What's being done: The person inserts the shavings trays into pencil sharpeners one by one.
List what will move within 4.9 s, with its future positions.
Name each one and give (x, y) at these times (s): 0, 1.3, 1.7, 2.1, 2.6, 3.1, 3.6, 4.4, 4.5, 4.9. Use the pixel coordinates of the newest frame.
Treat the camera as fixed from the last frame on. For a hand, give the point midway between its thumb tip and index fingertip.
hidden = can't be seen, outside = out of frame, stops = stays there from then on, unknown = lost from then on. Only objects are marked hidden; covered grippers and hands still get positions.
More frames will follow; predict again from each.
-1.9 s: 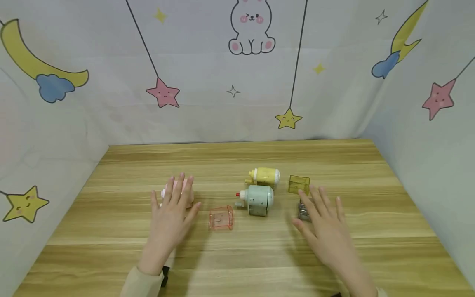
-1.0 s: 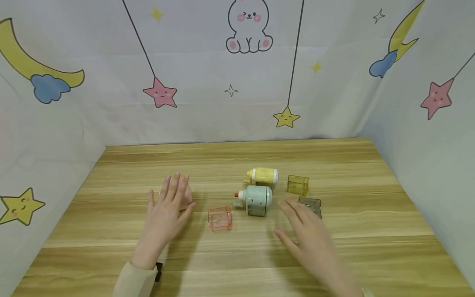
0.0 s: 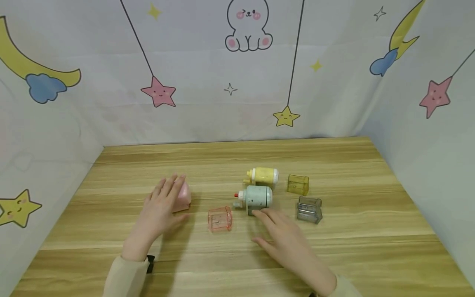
pink pencil sharpener: (179, 196) (180, 194) (179, 194) (179, 193) (180, 195) (180, 199) (181, 202) (186, 209) (186, 209) (189, 211)
left hand: (185, 194) (182, 192) (182, 193) (181, 194) (182, 195) (183, 198) (183, 203) (187, 210) stops
right hand: (248, 223) (225, 220) (220, 217) (217, 216) (216, 215) (217, 217) (216, 218) stops

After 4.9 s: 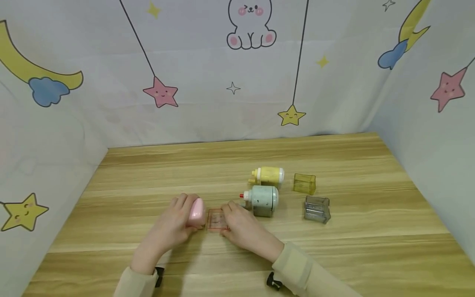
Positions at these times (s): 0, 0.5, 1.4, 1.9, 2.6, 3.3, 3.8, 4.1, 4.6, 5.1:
pink pencil sharpener: (194, 213) (197, 215) (200, 218) (203, 221) (206, 222) (209, 223) stops
left hand: (194, 213) (197, 214) (200, 216) (203, 218) stops
right hand: (218, 219) (217, 219) (215, 221) (216, 221) (212, 223) (212, 220) (211, 220) (211, 220) (209, 220) (207, 220)

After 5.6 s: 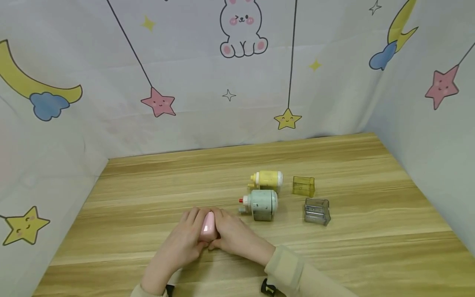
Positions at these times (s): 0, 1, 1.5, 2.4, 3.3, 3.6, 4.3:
left hand: (204, 225) (206, 226) (205, 225) (218, 220) (238, 209) (246, 207) (259, 203)
right hand: (206, 226) (203, 227) (206, 225) (218, 224) (242, 211) (251, 210) (267, 208)

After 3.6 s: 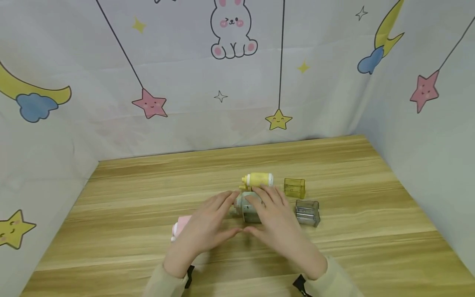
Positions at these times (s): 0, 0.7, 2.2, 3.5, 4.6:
clear grey shavings tray: (307, 213) (307, 213) (306, 210) (305, 213) (292, 218)
left hand: (236, 209) (249, 204) (251, 202) (251, 203) (252, 208)
right hand: (241, 212) (257, 209) (292, 205) (299, 212) (287, 218)

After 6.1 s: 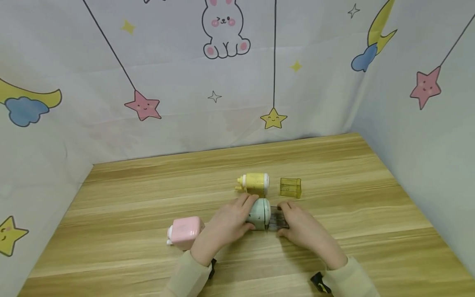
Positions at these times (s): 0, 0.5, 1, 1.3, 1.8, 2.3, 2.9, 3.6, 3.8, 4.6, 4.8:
right hand: (272, 218) (273, 219) (271, 216) (271, 217) (270, 217) (268, 218) (268, 217) (264, 214) stops

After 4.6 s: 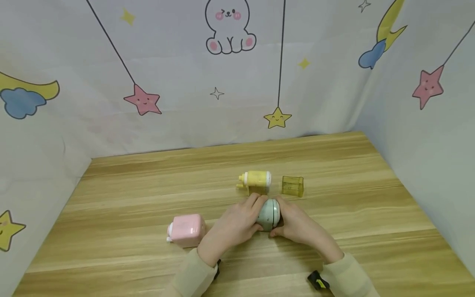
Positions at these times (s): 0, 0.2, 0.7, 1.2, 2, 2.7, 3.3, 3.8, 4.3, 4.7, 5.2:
clear yellow shavings tray: (292, 186) (292, 186) (292, 186) (292, 186) (292, 186) (292, 186) (292, 186) (293, 186) (293, 186) (290, 187) (281, 189)
left hand: (261, 211) (261, 212) (262, 212) (267, 204) (255, 187) (256, 179) (259, 178) (260, 178) (258, 178) stops
right hand: (265, 217) (264, 217) (263, 217) (264, 218) (271, 215) (279, 198) (282, 187) (289, 184) (289, 184) (287, 185) (278, 188)

